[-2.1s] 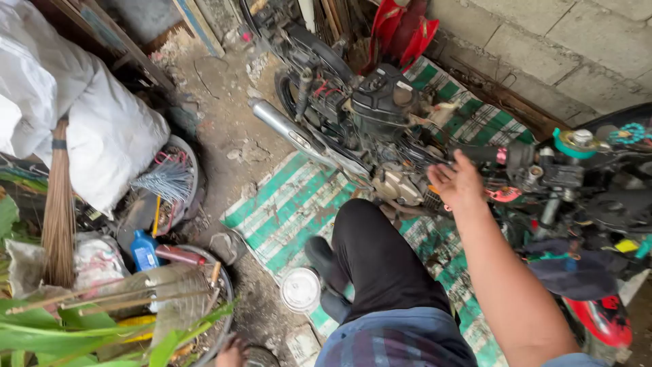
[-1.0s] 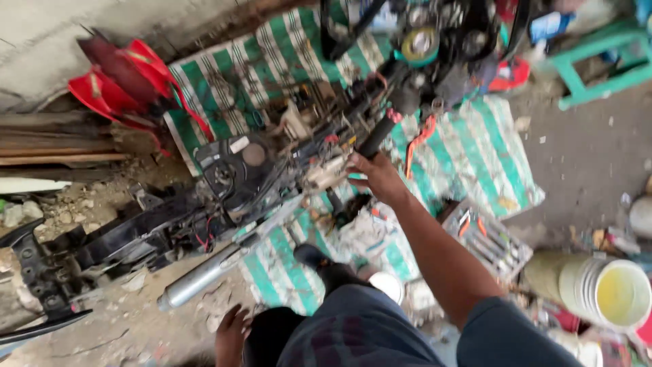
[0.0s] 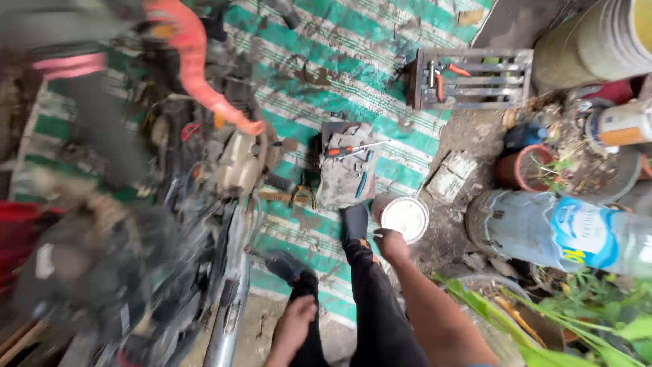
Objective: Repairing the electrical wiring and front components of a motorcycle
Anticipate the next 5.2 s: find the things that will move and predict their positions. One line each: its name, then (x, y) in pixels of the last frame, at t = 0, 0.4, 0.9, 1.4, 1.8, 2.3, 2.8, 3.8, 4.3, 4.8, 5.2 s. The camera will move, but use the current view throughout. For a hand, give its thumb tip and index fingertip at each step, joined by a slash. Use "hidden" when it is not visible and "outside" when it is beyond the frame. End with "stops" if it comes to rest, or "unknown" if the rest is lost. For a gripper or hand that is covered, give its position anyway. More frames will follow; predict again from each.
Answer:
black cylindrical ignition switch: (286, 13) (286, 13) (286, 13) (324, 72) (329, 19) outside outside outside outside outside outside
key with wire clip keyring: hidden (360, 174) (371, 184) (388, 200) (410, 221) (432, 178) (373, 47) outside outside outside outside
left hand: (313, 306)/(315, 297) (339, 290)/(340, 282) (311, 62)/(291, 57) (344, 54)/(340, 56) outside outside outside outside outside outside outside
right hand: (373, 237)/(373, 233) (354, 181)/(353, 179) (346, 200)/(349, 199) (388, 208)/(389, 216) (432, 187)/(421, 206) (421, 214)/(420, 174) (361, 39)/outside (371, 229)/(348, 210) outside outside outside

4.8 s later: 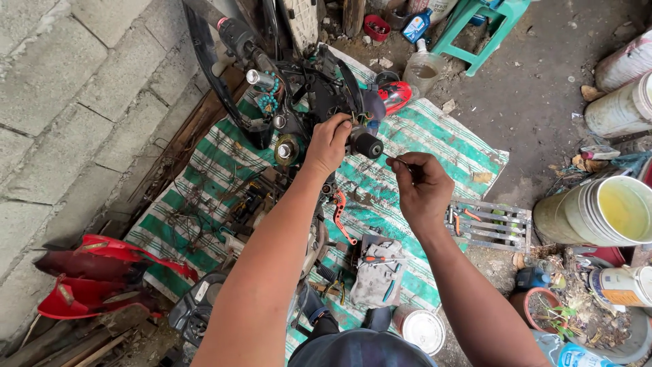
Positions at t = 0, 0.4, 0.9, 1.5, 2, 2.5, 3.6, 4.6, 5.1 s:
black cylindrical ignition switch: (366, 144) (367, 147) (375, 139) (373, 143) (371, 145) (373, 145) (374, 147) (383, 137) (391, 146)
key with wire clip keyring: (401, 165) (396, 166) (399, 147) (390, 155) (385, 166) (385, 172) (388, 174) (410, 141) hidden
left hand: (345, 118)/(352, 117) (346, 118)/(355, 120) (379, 160)/(364, 121) (379, 162)/(365, 125) (369, 157)/(367, 127) (368, 154)/(366, 126) (372, 155)/(366, 127) (364, 142)/(372, 127) (382, 167)/(376, 135)
right hand: (398, 164)/(401, 162) (388, 161)/(393, 159) (401, 136)/(403, 139) (398, 145)/(395, 141) (393, 147)/(390, 169) (401, 148)/(386, 172) (398, 151)/(382, 168) (398, 130)/(398, 142) (419, 135)/(419, 160)

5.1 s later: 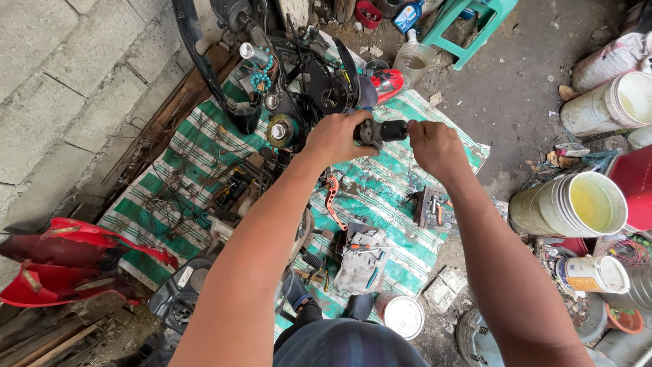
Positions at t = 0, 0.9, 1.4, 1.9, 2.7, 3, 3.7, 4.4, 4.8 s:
key with wire clip keyring: hidden hidden hidden (413, 148) hidden hidden hidden (410, 127) (396, 138)
right hand: (415, 121)/(413, 147) (410, 128)/(405, 149) (412, 129)/(407, 148) (415, 139)/(411, 155) (409, 139)/(414, 154) (410, 137)/(417, 155) (408, 139)/(422, 152) (414, 135)/(416, 124) (403, 132)/(414, 130)

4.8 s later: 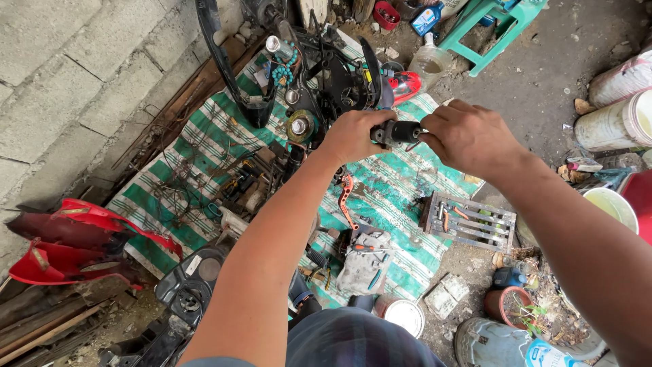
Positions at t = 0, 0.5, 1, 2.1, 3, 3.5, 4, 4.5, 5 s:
right hand: (425, 135)/(436, 134) (427, 131)/(442, 139) (430, 131)/(442, 141) (426, 123)/(429, 140) (428, 125)/(428, 143) (429, 122)/(426, 139) (427, 125)/(432, 148) (426, 127)/(430, 145) (429, 128)/(436, 144)

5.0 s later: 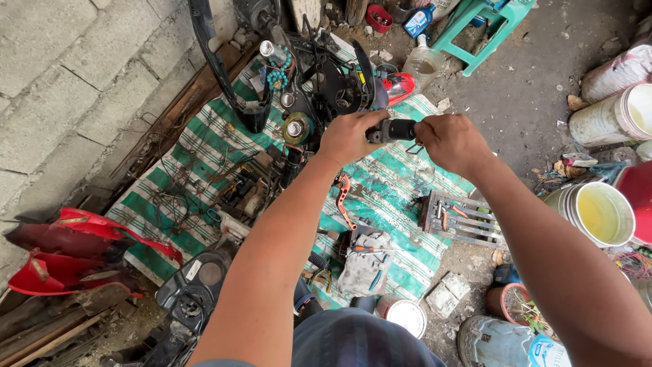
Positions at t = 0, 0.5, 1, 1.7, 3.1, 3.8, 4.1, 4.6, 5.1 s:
black cylindrical ignition switch: (395, 129) (396, 130) (387, 121) (318, 101) hidden (355, 104) (349, 101) (342, 99) (342, 101)
key with wire clip keyring: (416, 147) (412, 149) (402, 136) hidden hidden hidden hidden hidden hidden
left hand: (387, 139)/(390, 109) (383, 138)/(390, 109) (382, 138)/(383, 90) outside (165, 259)/(163, 265) (171, 257)/(179, 270) stops
right hand: (419, 126)/(427, 142) (413, 116)/(417, 145) (397, 115)/(405, 114) (314, 107)/(323, 89) (381, 102)/(378, 103) (350, 105)/(349, 96) (347, 102)/(347, 93) (341, 106)/(347, 92) (340, 107)/(347, 95)

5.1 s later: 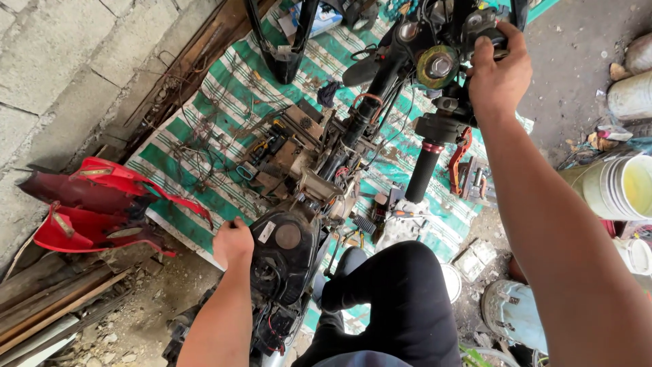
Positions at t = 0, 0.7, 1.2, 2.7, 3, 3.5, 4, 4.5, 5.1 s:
black cylindrical ignition switch: (487, 34) (485, 38) (476, 30) (538, 152) (538, 149) (533, 156) (535, 157) stops
left hand: (235, 216)/(243, 230) (236, 217)/(241, 229) (236, 212)/(240, 224) (377, 335)/(372, 334) (374, 332)/(365, 332) (380, 357)/(373, 358) (376, 346)/(367, 346) (379, 334)/(364, 333) (380, 334)/(365, 332)
right hand: (486, 41)/(493, 26) (485, 45)/(493, 32) (479, 39)/(483, 21) (547, 165)/(546, 143) (546, 163)/(549, 141) (540, 170)/(541, 149) (539, 171)/(543, 149) (546, 169)/(554, 148) (545, 170)/(551, 149)

